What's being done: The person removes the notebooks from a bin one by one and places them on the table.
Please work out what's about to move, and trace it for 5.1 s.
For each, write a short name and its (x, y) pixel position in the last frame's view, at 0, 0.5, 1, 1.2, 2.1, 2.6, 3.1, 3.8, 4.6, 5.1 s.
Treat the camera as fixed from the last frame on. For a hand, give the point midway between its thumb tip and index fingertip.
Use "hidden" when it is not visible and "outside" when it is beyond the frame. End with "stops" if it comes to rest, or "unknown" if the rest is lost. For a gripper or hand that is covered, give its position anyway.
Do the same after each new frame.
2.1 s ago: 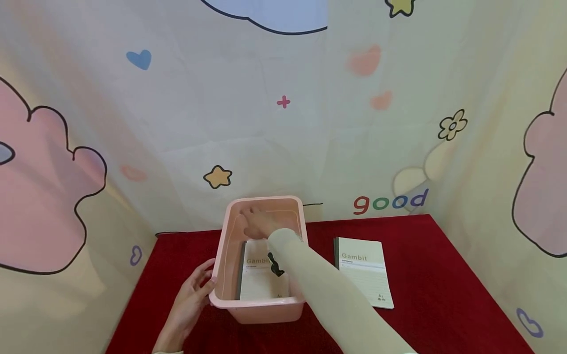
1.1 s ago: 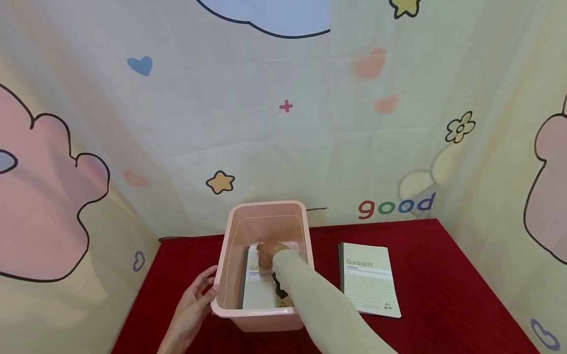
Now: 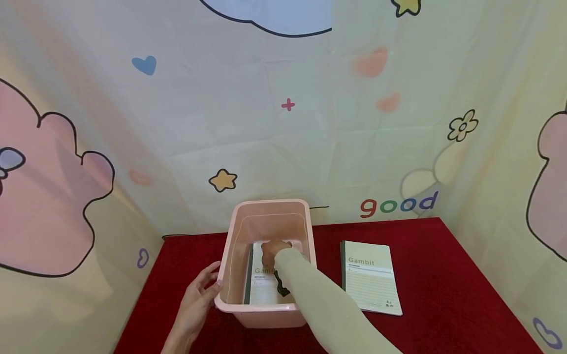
white Gambit notebook: (271, 276) (271, 277) (268, 275) (268, 274) (265, 257) (262, 242) (269, 218) (308, 188) (356, 211) (369, 243)
right hand: (272, 254) (271, 249) (259, 241) (259, 244) (255, 224) (257, 209) (270, 187) (322, 163) (365, 185) (363, 209)

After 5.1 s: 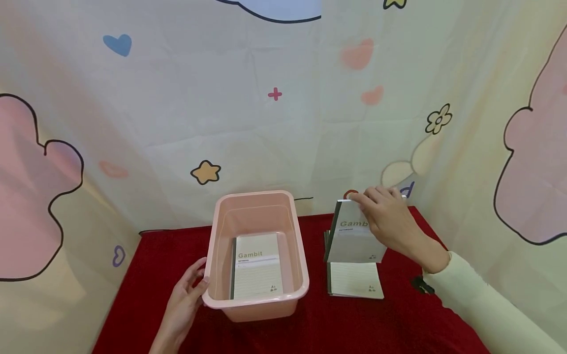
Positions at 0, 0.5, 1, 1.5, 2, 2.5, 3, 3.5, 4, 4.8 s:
white Gambit notebook: (359, 233) (362, 259) (360, 257) (357, 256) (354, 261) stops
right hand: (351, 200) (348, 221) (345, 217) (341, 218) (336, 218) (330, 207) (328, 203) (308, 201) (280, 196) (240, 194)

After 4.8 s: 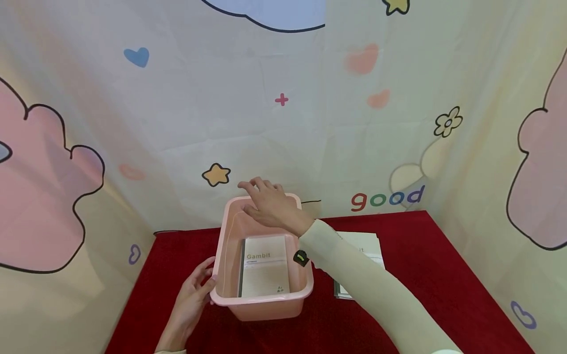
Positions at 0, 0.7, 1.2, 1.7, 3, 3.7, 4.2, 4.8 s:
right hand: (247, 195) (247, 218) (257, 231) (263, 244) (266, 253) (265, 247) (263, 240) (257, 241)

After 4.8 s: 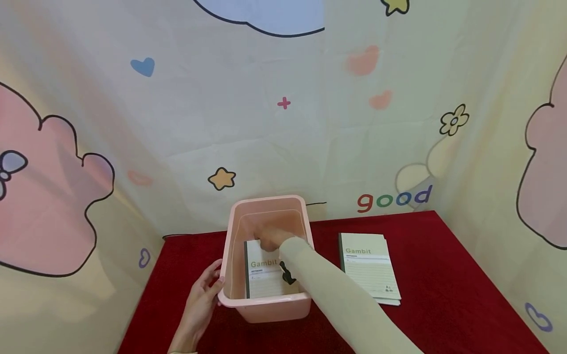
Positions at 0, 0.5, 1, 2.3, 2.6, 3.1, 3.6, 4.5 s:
white Gambit notebook: (271, 270) (268, 268) (265, 265) (267, 227) (282, 212) (333, 196) (368, 219) (380, 264)
right hand: (263, 243) (258, 240) (256, 234) (271, 197) (295, 184) (354, 169) (384, 190) (370, 227)

